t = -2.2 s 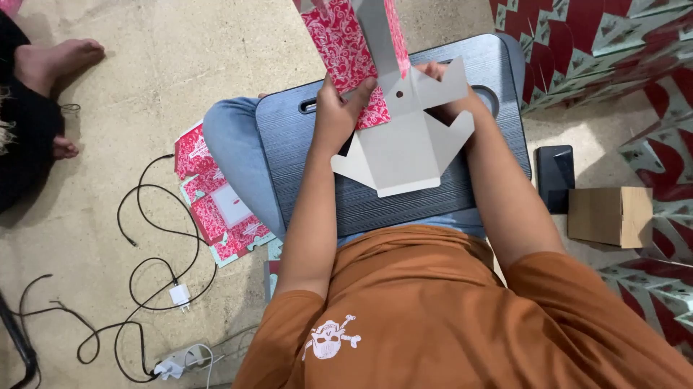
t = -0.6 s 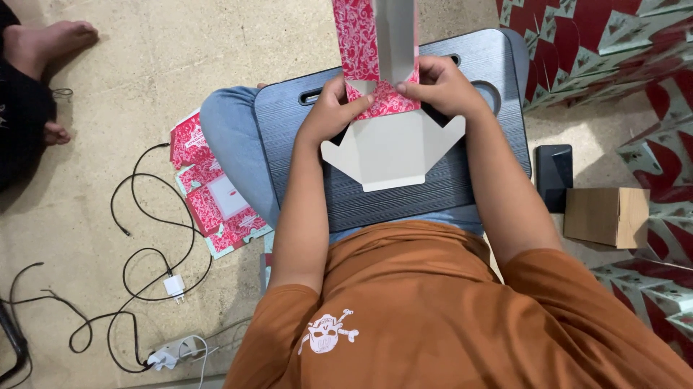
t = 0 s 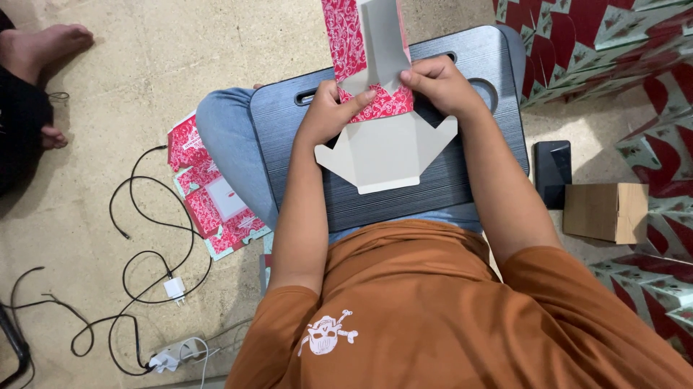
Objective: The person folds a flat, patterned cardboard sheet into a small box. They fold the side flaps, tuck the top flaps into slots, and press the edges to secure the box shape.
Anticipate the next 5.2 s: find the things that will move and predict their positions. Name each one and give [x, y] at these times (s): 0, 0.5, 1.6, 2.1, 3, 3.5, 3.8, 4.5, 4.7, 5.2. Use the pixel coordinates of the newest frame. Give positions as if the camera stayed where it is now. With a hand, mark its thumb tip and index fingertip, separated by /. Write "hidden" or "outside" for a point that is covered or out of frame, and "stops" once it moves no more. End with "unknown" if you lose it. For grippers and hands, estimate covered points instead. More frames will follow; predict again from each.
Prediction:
pink patterned cardboard box sheet: [379, 92] [378, 87] [386, 98] [387, 88] [345, 73] [346, 98] [393, 168] [384, 145] [335, 144] [349, 168]
left hand: [374, 93]/[371, 99] [370, 102]/[366, 79] [377, 108]/[375, 78] [359, 83]/[354, 95] [351, 90]/[339, 100] [290, 157]/[341, 95] [319, 64]/[355, 61] [347, 93]/[347, 107] [312, 67]/[324, 113] [368, 118]/[372, 113]
right hand: [401, 76]/[406, 94] [400, 91]/[396, 90] [403, 73]/[401, 77] [412, 62]/[413, 65] [407, 78]/[394, 62] [400, 95]/[393, 88] [386, 118]/[389, 117] [391, 100]/[377, 97] [384, 98]/[378, 97] [381, 119]/[380, 115]

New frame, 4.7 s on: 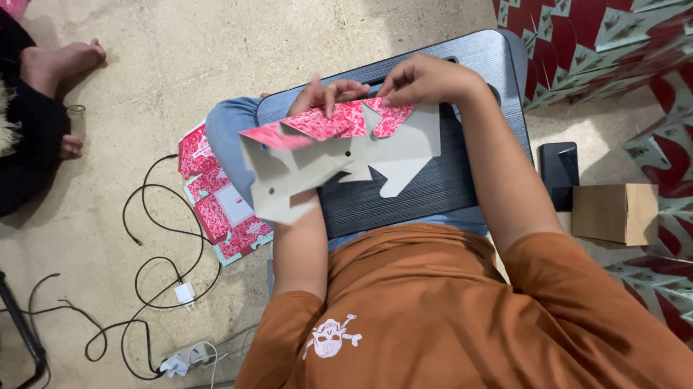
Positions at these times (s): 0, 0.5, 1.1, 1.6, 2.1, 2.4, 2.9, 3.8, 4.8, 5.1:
pink patterned cardboard box sheet: [338, 149] [351, 171] [351, 167] [349, 164] [351, 160] [358, 170] [359, 170] [360, 156] [367, 159] [372, 146]
left hand: [313, 74]/[326, 119] [369, 123]/[374, 117] [365, 121]/[367, 119] [361, 110]/[355, 117] [347, 104]/[348, 105] [370, 100]/[363, 106] [372, 70]/[360, 87] [338, 56]/[336, 68] [350, 58]/[349, 42] [380, 86]/[350, 37]
right hand: [385, 103]/[379, 102] [382, 124]/[381, 120] [387, 108]/[376, 89] [396, 74]/[380, 66] [403, 60]/[393, 62] [394, 78]/[397, 79] [392, 77]/[387, 79] [406, 83]/[390, 41] [380, 87]/[381, 64] [388, 62]/[400, 59]

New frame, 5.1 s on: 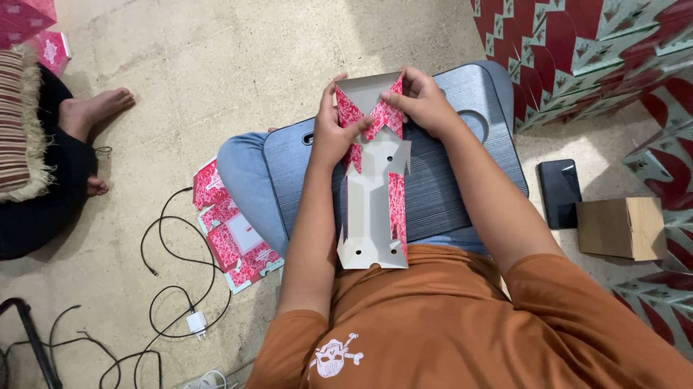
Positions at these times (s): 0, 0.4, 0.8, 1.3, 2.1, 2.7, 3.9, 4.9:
pink patterned cardboard box sheet: [371, 171] [372, 173] [367, 181] [369, 177] [409, 75] [378, 69] [361, 99] [358, 98]
left hand: [374, 116]/[346, 76] [370, 112]/[354, 86] [352, 102]/[349, 86] [322, 90]/[330, 88] [303, 103]/[355, 80] [319, 110]/[330, 104] [376, 126]/[374, 102] [362, 146]/[372, 121]
right hand: [381, 95]/[393, 91] [398, 77]/[380, 69] [377, 94]/[372, 85] [356, 142]/[360, 99] [468, 35]/[474, 32] [433, 48]/[404, 42] [377, 69]/[378, 58] [363, 110]/[370, 72]

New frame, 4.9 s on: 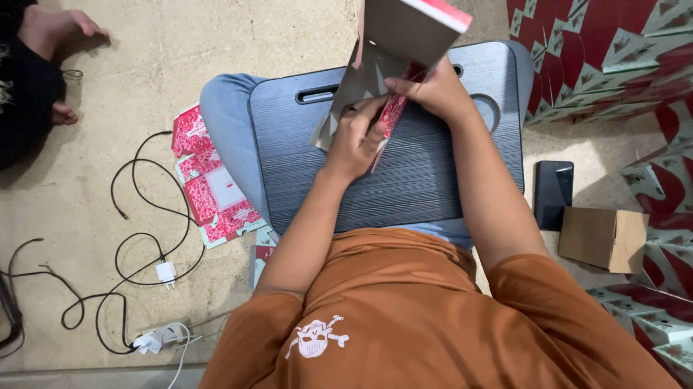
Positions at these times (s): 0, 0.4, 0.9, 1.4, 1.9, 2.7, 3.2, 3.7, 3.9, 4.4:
pink patterned cardboard box sheet: [384, 67] [378, 80] [367, 79] [382, 58] [384, 68] [385, 65] [384, 59] [383, 57] stops
left hand: [383, 125]/[395, 96] [418, 176]/[399, 102] [377, 123]/[376, 108] [362, 116]/[376, 97] [359, 160]/[351, 144] [360, 115]/[356, 117] [371, 109]/[371, 101] [361, 104]/[368, 80] [364, 101]/[370, 76] [387, 117]/[374, 91]
right hand: [387, 82]/[402, 38] [394, 75]/[402, 29] [397, 76]/[389, 39] [422, 43]/[423, 22] [414, 44]/[418, 20] [407, 58]/[412, 46] [402, 59]/[405, 62] [402, 60]/[405, 60] [400, 61]/[406, 65] [398, 65]/[403, 64]

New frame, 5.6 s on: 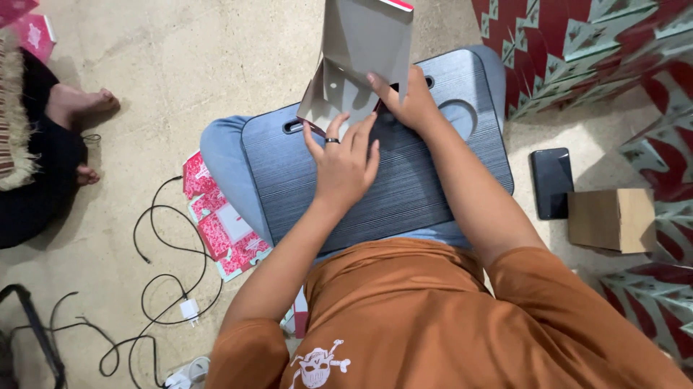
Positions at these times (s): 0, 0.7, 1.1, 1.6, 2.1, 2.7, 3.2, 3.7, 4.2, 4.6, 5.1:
pink patterned cardboard box sheet: [353, 73] [363, 76] [358, 80] [329, 85] [289, 78] [305, 90] [315, 97] [304, 106] [309, 102] [336, 99] [341, 100]
left hand: [375, 142]/[373, 117] [345, 100]/[324, 61] [318, 112]/[323, 67] [296, 103]/[293, 86] [277, 109]/[261, 112] [323, 135]/[320, 126] [310, 135]/[315, 139] [283, 133]/[297, 139] [292, 138]/[296, 139] [343, 144]/[343, 126] [342, 136]/[335, 147]
right hand: [370, 75]/[374, 83] [385, 51]/[386, 54] [376, 58]/[385, 35] [372, 66]/[371, 32] [320, 133]/[324, 129] [346, 125]/[358, 116] [376, 128]/[378, 130] [368, 135]/[375, 133] [380, 121]/[384, 121] [373, 135]/[371, 130] [372, 129]/[377, 124]

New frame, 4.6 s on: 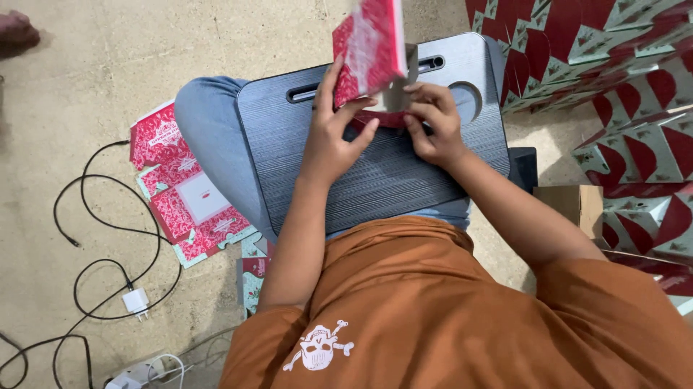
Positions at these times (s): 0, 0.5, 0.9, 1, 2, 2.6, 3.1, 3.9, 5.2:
pink patterned cardboard box sheet: [375, 67] [379, 69] [380, 68] [380, 66] [382, 71] [388, 72] [380, 71] [385, 68] [376, 73]
left hand: [378, 119]/[378, 100] [375, 111]/[360, 123] [376, 111]/[362, 118] [378, 111]/[364, 113] [368, 109]/[360, 104] [371, 112]/[365, 106] [371, 122]/[371, 102] [366, 115]/[375, 104] [362, 110]/[365, 102]
right hand: [409, 114]/[406, 108] [411, 107]/[416, 102] [409, 107]/[412, 101] [415, 104]/[414, 98] [402, 111]/[408, 107] [398, 111]/[406, 108] [401, 117]/[401, 114] [398, 109]/[391, 105] [392, 114]/[383, 110]

